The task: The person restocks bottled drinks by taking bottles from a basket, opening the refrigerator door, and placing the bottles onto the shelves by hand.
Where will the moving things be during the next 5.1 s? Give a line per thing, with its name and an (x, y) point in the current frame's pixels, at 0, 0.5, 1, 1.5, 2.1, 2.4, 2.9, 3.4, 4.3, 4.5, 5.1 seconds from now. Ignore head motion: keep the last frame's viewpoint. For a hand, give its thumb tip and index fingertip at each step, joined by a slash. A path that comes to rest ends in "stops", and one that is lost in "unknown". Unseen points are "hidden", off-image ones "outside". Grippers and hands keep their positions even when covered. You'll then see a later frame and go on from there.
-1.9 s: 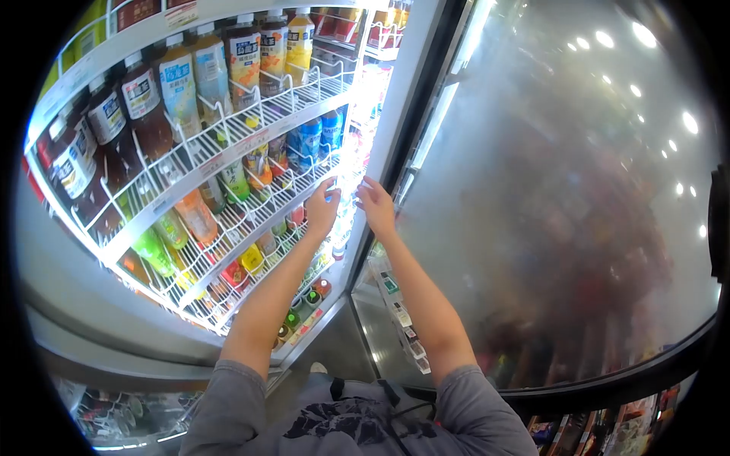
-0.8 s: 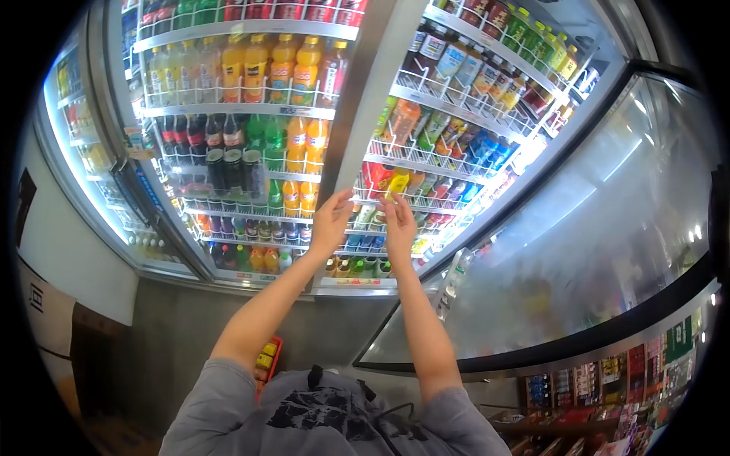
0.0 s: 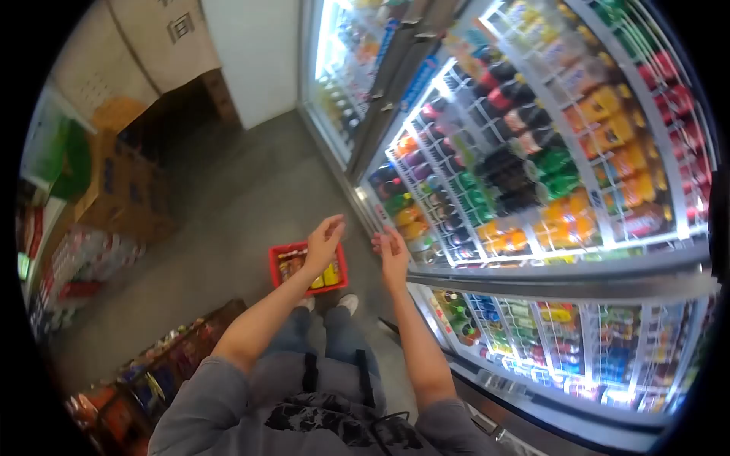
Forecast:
yellow drink bottle with white cap: (317, 277) (317, 277) (317, 277) (317, 274) (314, 283) (313, 276) (353, 256) (468, 268) (538, 282) (535, 281) (554, 287)
glass refrigerator door: (536, 422) (536, 422) (536, 422) (536, 422) (536, 422) (536, 422) (536, 422) (536, 422) (609, 377) (609, 376) (596, 408)
left hand: (340, 227)/(340, 217) (301, 283)/(301, 280) (300, 286)/(300, 284) (311, 272)/(306, 270) (312, 279)/(309, 278) (310, 275)/(307, 269) (352, 273)/(350, 257) (476, 314)/(483, 287) (542, 338)/(555, 309) (540, 335)/(554, 304) (557, 328)/(571, 300)
right hand: (383, 237)/(384, 226) (343, 267)/(341, 263) (323, 271)/(323, 269) (318, 269)/(320, 266) (314, 276)/(316, 273) (314, 272)/(314, 267) (359, 275)/(365, 258) (482, 320)/(497, 298) (571, 324)/(557, 317) (571, 319)/(552, 315) (556, 373)/(536, 367)

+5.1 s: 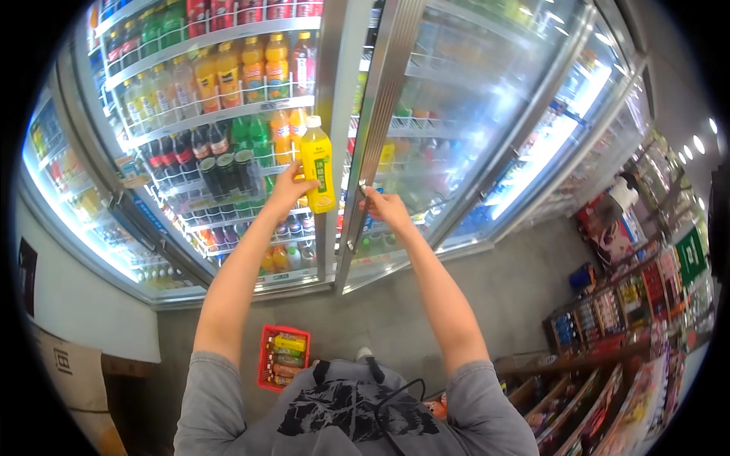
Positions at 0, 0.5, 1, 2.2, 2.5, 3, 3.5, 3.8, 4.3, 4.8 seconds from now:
yellow drink bottle with white cap: (317, 166) (361, 173) (395, 204) (465, 139) (504, 174) (530, 205) (520, 159) (493, 164) (457, 184) (403, 160)
glass refrigerator door: (462, 137) (459, 151) (463, 142) (526, 166) (561, 185) (576, 229) (578, 200) (538, 223) stops
left hand: (317, 182)/(308, 161) (356, 188)/(354, 164) (379, 212)/(383, 195) (455, 160)/(459, 129) (494, 193)/(500, 165) (522, 220)/(526, 195) (518, 173)/(515, 152) (491, 179)/(486, 158) (456, 193)/(449, 176) (402, 173)/(392, 157)
right hand: (371, 185)/(365, 203) (379, 193)/(372, 197) (350, 138)/(381, 106) (478, 150)/(475, 143) (515, 186)/(518, 178) (572, 227)/(575, 225) (532, 166)/(531, 163) (503, 168)/(501, 164) (466, 189)/(465, 181) (409, 171)/(409, 161)

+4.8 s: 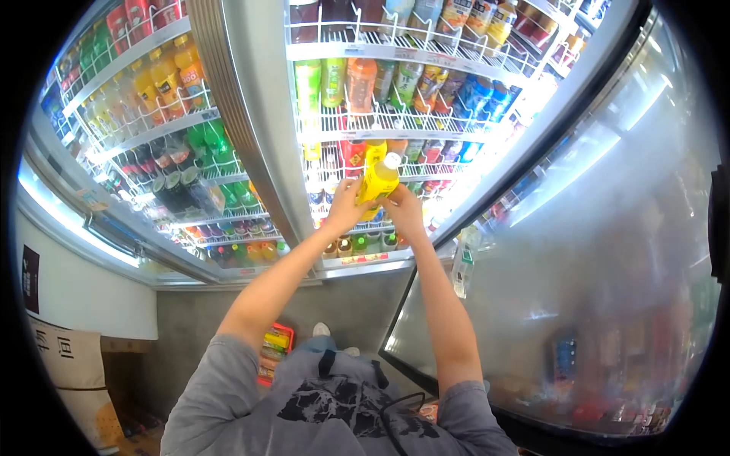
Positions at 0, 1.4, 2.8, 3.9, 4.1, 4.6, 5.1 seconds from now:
yellow drink bottle with white cap: (378, 185) (322, 152) (312, 153) hidden hidden hidden hidden
left hand: (374, 202)/(364, 178) (319, 161)/(309, 149) (331, 167)/(321, 167) (258, 286)/(257, 273) (218, 320)/(216, 309) (177, 364)/(174, 356) (189, 379)/(188, 374)
right hand: (383, 202)/(386, 185) (325, 162)/(332, 143) (337, 170)/(341, 160) (282, 259)/(276, 252) (236, 290)/(232, 284) (182, 334)/(181, 330) (189, 351)/(189, 347)

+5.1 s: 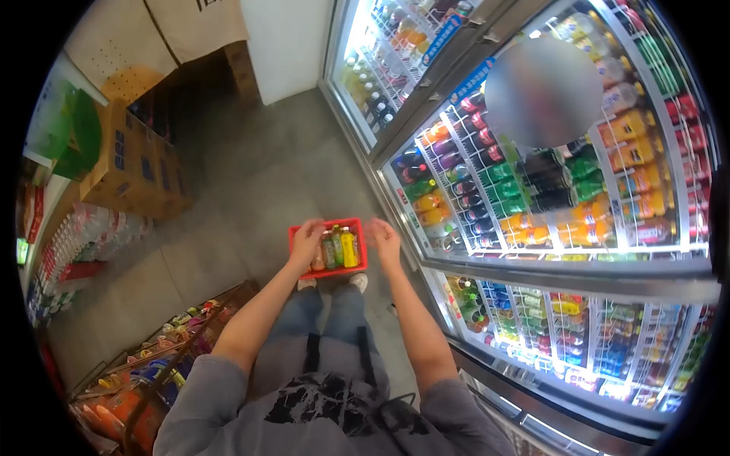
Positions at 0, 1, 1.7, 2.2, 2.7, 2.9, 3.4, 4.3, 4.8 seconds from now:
yellow drink bottle with white cap: (349, 247) (349, 247) (346, 249) (349, 247) (373, 249) (399, 257) (504, 289) (577, 306) (586, 309)
glass refrigerator door: (536, 416) (536, 416) (536, 416) (536, 416) (536, 416) (536, 416) (536, 416) (612, 365) (611, 373)
left hand: (323, 228)/(325, 220) (344, 252)/(342, 251) (348, 249)/(342, 250) (348, 251)/(346, 250) (369, 255)/(369, 252) (397, 266)/(397, 258) (496, 298)/(500, 281) (569, 318)/(575, 296) (579, 317)/(583, 298)
right hand: (374, 226)/(372, 219) (364, 245)/(363, 244) (351, 251)/(350, 251) (353, 254)/(355, 250) (379, 258)/(381, 248) (402, 272)/(408, 261) (497, 306)/(512, 293) (590, 315)/(576, 309) (585, 330)/(570, 322)

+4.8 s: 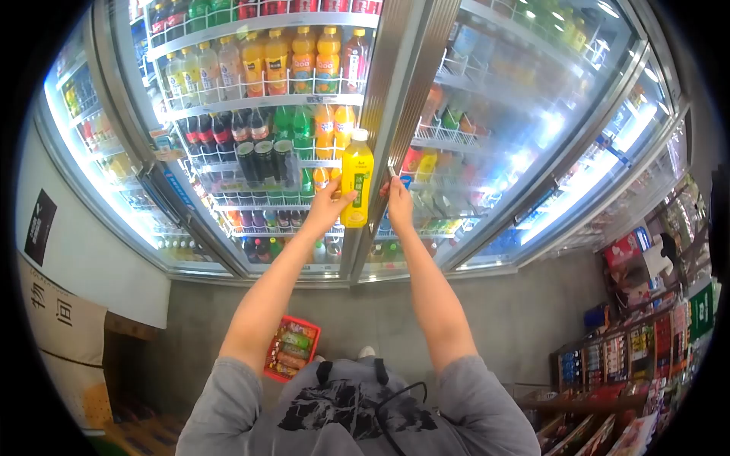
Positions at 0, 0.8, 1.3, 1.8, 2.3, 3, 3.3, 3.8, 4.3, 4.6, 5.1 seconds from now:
yellow drink bottle with white cap: (356, 180) (444, 213) (518, 268) (560, 270) (516, 211) (479, 160) (473, 165) (441, 176) (422, 169) (418, 182) (406, 159)
glass refrigerator door: (496, 142) (509, 213) (554, 257) (591, 263) (569, 229) stops
left hand: (355, 193)/(349, 179) (439, 226)/(440, 204) (509, 277)/(514, 256) (531, 288)/(541, 271) (511, 219)/(511, 199) (479, 169)/(472, 156) (475, 173)/(465, 159) (443, 184)/(432, 170) (420, 179)/(412, 164) (418, 190)/(410, 176) (407, 164)/(400, 148)
right hand: (398, 179)/(385, 192) (468, 291)/(450, 289) (529, 340)/(523, 333) (537, 271)/(561, 258) (535, 203)/(549, 200) (501, 179)/(504, 172) (481, 172)/(484, 161) (449, 180)/(454, 162) (429, 171)/(435, 153) (424, 184)/(429, 166) (414, 161)/(418, 147)

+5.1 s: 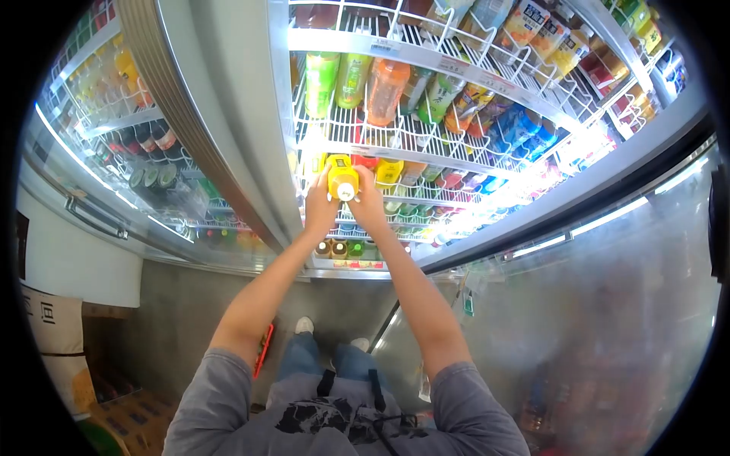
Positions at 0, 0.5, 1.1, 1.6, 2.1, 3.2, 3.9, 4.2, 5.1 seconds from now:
yellow drink bottle with white cap: (341, 180) (341, 164) (339, 163) (337, 169) (337, 169) hidden hidden hidden hidden
left hand: (338, 192)/(329, 166) (336, 173)/(327, 158) (338, 199)/(334, 181) (357, 227)/(355, 207) (343, 276)/(340, 252) (125, 362)/(119, 349) (191, 377)/(190, 373) (207, 368)/(208, 365) (241, 339)/(241, 338)
right hand: (345, 191)/(355, 168) (342, 171)/(351, 151) (349, 177)/(358, 152) (378, 229)/(393, 210) (386, 272)/(393, 254) (151, 344)/(146, 324) (202, 344)/(201, 337) (216, 341)/(218, 336) (248, 326)/(249, 322)

